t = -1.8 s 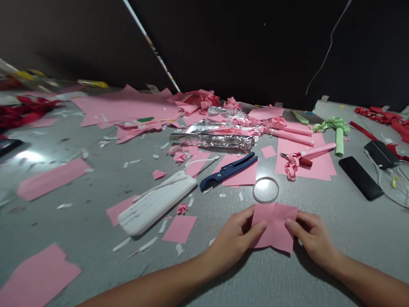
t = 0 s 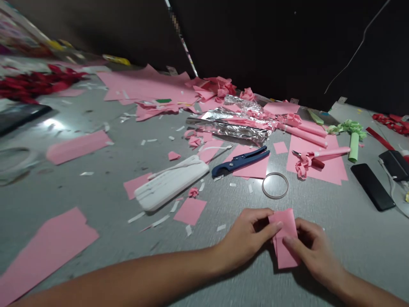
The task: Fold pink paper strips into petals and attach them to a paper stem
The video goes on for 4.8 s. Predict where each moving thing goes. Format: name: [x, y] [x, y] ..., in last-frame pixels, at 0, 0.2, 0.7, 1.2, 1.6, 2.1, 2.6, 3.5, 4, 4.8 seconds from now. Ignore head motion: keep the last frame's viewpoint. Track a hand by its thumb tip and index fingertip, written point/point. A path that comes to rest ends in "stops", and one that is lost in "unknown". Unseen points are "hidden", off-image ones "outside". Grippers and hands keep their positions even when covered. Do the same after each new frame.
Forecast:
creased pink paper piece: [284, 238] [285, 236] [285, 234] [285, 234] [285, 234] [284, 235] [285, 234] [285, 233] [284, 236] [283, 252]
left hand: [285, 224]/[277, 238] [283, 225]/[280, 240] [285, 220]/[278, 236] [284, 218]/[276, 236] [283, 218]/[277, 235] [282, 219]/[276, 237] [282, 219]/[276, 234] [282, 217]/[276, 234] [281, 217]/[274, 236] [283, 228]/[273, 248]
right hand: [281, 235]/[279, 244] [280, 235]/[282, 248] [279, 234]/[275, 240] [279, 234]/[275, 238] [279, 234]/[280, 243] [281, 233]/[279, 244] [282, 231]/[280, 244] [282, 230]/[274, 239] [282, 232]/[274, 239] [293, 223]/[301, 250]

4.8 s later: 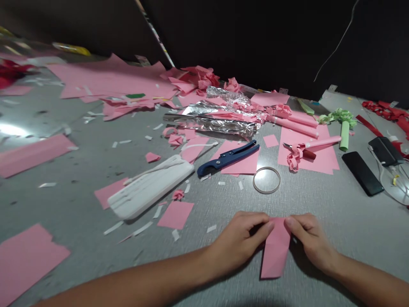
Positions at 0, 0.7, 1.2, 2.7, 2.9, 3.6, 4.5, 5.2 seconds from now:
creased pink paper piece: [276, 246] [276, 238] [276, 231] [273, 212] [278, 205] [277, 206] [277, 207] [278, 223]
left hand: [276, 222]/[267, 242] [272, 216]/[265, 234] [270, 211]/[265, 229] [265, 199]/[264, 213] [272, 207]/[270, 220] [274, 214]/[267, 231] [272, 214]/[266, 234] [278, 226]/[277, 242]
right hand: [285, 217]/[295, 242] [276, 231]/[295, 248] [277, 229]/[297, 246] [279, 222]/[275, 247] [283, 219]/[277, 241] [280, 221]/[274, 239] [279, 222]/[275, 242] [278, 228]/[276, 249]

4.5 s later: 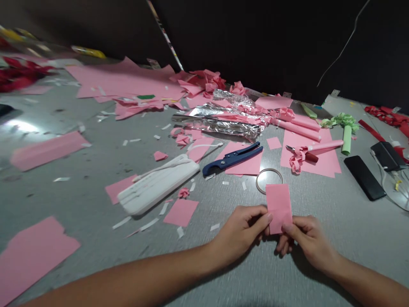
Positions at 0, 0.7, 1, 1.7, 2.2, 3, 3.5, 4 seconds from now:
creased pink paper piece: [279, 208] [280, 224] [279, 226] [280, 241] [278, 232] [279, 223] [280, 220] [282, 217]
left hand: [274, 215]/[267, 234] [280, 227]/[279, 243] [279, 229]/[273, 246] [283, 244]/[264, 260] [279, 226]/[268, 246] [277, 221]/[273, 234] [276, 224]/[276, 229] [265, 223]/[273, 221]
right hand: [281, 223]/[276, 243] [280, 229]/[277, 250] [281, 230]/[288, 255] [286, 222]/[293, 247] [283, 224]/[283, 246] [285, 221]/[283, 240] [286, 220]/[281, 238] [290, 223]/[279, 224]

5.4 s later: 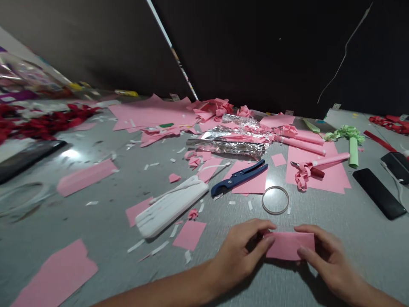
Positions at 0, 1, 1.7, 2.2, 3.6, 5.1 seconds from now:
creased pink paper piece: [289, 246] [284, 233] [285, 232] [288, 249] [280, 245] [279, 247]
left hand: [272, 237]/[274, 235] [280, 251]/[276, 246] [275, 243]/[280, 244] [282, 259]/[291, 241] [284, 228]/[278, 239] [284, 230]/[275, 248]
right hand: [298, 244]/[293, 231] [297, 245]/[291, 245] [295, 242]/[291, 245] [293, 241]/[290, 224] [279, 227]/[274, 233] [280, 222]/[280, 248]

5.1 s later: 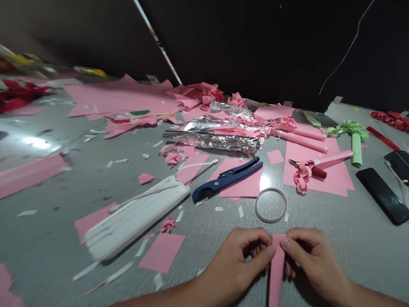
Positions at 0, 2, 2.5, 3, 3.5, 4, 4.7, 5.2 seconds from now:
creased pink paper piece: [277, 269] hidden hidden [271, 249] [268, 237] [268, 235] [271, 235] [273, 241]

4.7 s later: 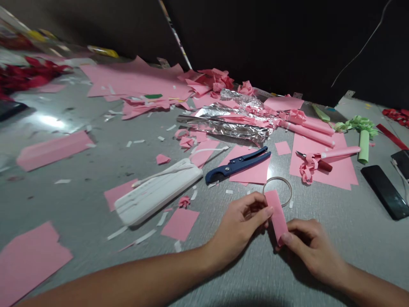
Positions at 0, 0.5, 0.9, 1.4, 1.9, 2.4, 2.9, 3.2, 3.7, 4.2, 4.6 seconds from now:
creased pink paper piece: [277, 217] [279, 223] [285, 228] [270, 234] [274, 241] [270, 233] [272, 236] [269, 233] [268, 229] stops
left hand: [277, 208]/[273, 212] [278, 215]/[277, 219] [283, 222]/[282, 228] [278, 228]/[269, 232] [285, 230]/[279, 229] [274, 217]/[276, 218] [257, 249]/[257, 263] [252, 245]/[252, 255] [256, 241]/[260, 247] [256, 257]/[265, 245] [256, 257]/[266, 242]
right hand: [278, 232]/[275, 251] [278, 232]/[274, 247] [283, 224]/[283, 245] [295, 230]/[291, 212] [303, 233]/[289, 235] [296, 238]/[283, 240] [289, 244]/[277, 249] [289, 242]/[276, 243] [286, 244]/[272, 239] [286, 244]/[273, 239] [288, 242]/[276, 241]

